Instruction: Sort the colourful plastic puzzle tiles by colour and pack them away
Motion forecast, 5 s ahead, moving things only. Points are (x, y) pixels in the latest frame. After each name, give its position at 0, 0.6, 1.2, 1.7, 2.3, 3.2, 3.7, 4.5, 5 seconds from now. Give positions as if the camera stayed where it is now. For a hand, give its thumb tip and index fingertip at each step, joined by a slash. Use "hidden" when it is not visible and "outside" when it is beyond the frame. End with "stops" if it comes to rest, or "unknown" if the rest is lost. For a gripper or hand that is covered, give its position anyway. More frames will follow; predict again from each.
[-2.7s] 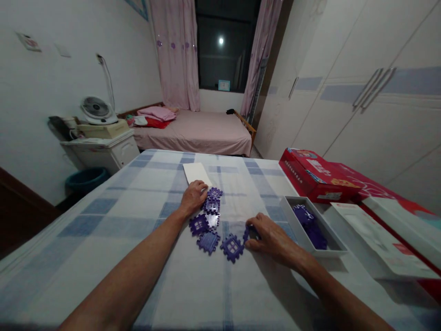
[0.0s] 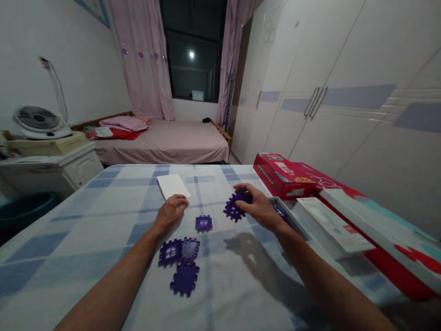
purple puzzle tile: (237, 205) (282, 219) hidden hidden hidden hidden hidden hidden hidden
purple window puzzle tile: (204, 223) (204, 223) (204, 223) (204, 223) (229, 211) hidden hidden hidden hidden
small bunch of purple puzzle tiles: (181, 263) (181, 263) (181, 263) (181, 263) (181, 263) (178, 265) (188, 247) (180, 244) (294, 222)
right hand: (239, 203)/(235, 189) (293, 216)/(285, 209) (288, 226)/(278, 215) (245, 219)/(238, 211) (227, 218)/(226, 205) (184, 313)/(178, 248) (202, 254)/(192, 248) (187, 250)/(180, 240) (292, 223)/(285, 214)

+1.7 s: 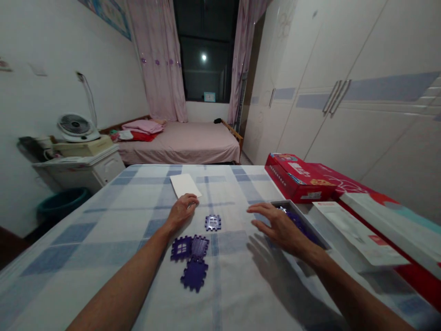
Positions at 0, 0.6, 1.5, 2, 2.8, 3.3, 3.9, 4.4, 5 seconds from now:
purple window puzzle tile: (213, 222) (239, 211) hidden hidden hidden hidden hidden hidden hidden
small bunch of purple puzzle tiles: (192, 258) (192, 258) (189, 260) (199, 243) (191, 240) (306, 227) hidden hidden hidden
white lid with pink and teal print: (185, 187) (185, 187) (185, 187) (185, 187) (185, 187) (185, 187) (189, 180) (247, 184) (335, 198)
left hand: (196, 204)/(200, 205) (196, 204)/(200, 205) (195, 204)/(200, 204) (196, 204)/(201, 204) (196, 203)/(200, 204) (194, 202)/(195, 201) (195, 194)/(197, 192) (248, 210)/(253, 209) (301, 251)/(312, 244)
right hand: (255, 220)/(248, 212) (237, 219)/(236, 205) (194, 306)/(189, 244) (211, 252)/(202, 245) (197, 246)/(191, 236) (307, 228)/(298, 218) (301, 213)/(294, 203) (308, 216)/(301, 205) (356, 229)/(346, 206)

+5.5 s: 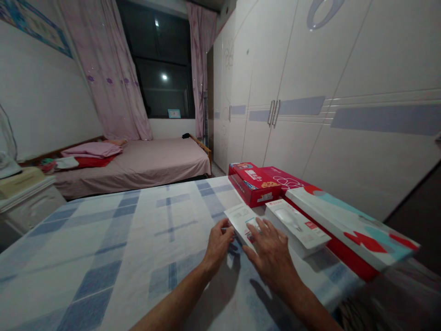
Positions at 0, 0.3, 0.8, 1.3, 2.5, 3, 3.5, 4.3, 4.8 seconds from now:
shallow white box: (245, 241) (248, 243) (256, 239) (265, 239) (258, 239) stops
white lid with pink and teal print: (247, 225) (250, 229) (259, 230) (269, 230) (266, 229) (266, 229) (266, 229) (266, 229) (264, 226)
left hand: (236, 226)/(237, 220) (243, 232)/(245, 218) (252, 238)/(254, 221) (257, 238)/(254, 217) (195, 238)/(201, 232) stops
right hand: (247, 245)/(248, 227) (251, 248)/(258, 227) (262, 248)/(267, 227) (269, 247)/(269, 231) (210, 237)/(201, 231) (210, 237)/(200, 231) (210, 237)/(200, 231) (254, 231)/(254, 213) (272, 261)/(282, 240)

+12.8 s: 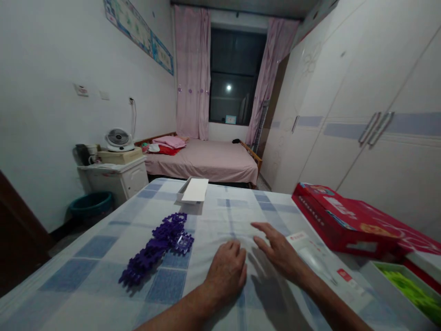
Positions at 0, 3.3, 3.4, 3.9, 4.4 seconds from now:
shallow white box: (407, 292) outside outside (353, 299) (274, 277)
pile of green puzzle tiles: (412, 291) outside (435, 307) (343, 285) (273, 268)
left hand: (245, 265)/(247, 257) (242, 262)/(246, 254) (242, 263)/(246, 254) (244, 266)/(246, 259) (234, 254)/(236, 241)
right hand: (257, 236)/(253, 226) (382, 291)/(373, 274) outside/(427, 317) unknown

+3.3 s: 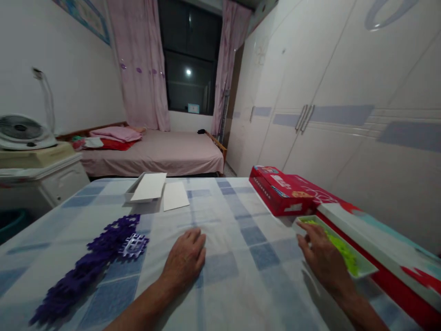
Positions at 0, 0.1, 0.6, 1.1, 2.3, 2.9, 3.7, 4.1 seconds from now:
shallow white box: (336, 246) (337, 245) (282, 252) (221, 259) (97, 268) (150, 224) (204, 215) (169, 190)
pile of green puzzle tiles: (338, 246) (327, 237) (277, 241) (226, 245) (84, 287) (100, 286) stops
left hand: (202, 247)/(206, 239) (202, 248)/(207, 238) (203, 251)/(206, 243) (189, 243)/(193, 229) (84, 238)/(108, 228) (96, 240)/(112, 229) (211, 277)/(209, 280) (207, 275)/(204, 279)
right hand: (300, 236)/(296, 226) (326, 254)/(322, 244) unknown

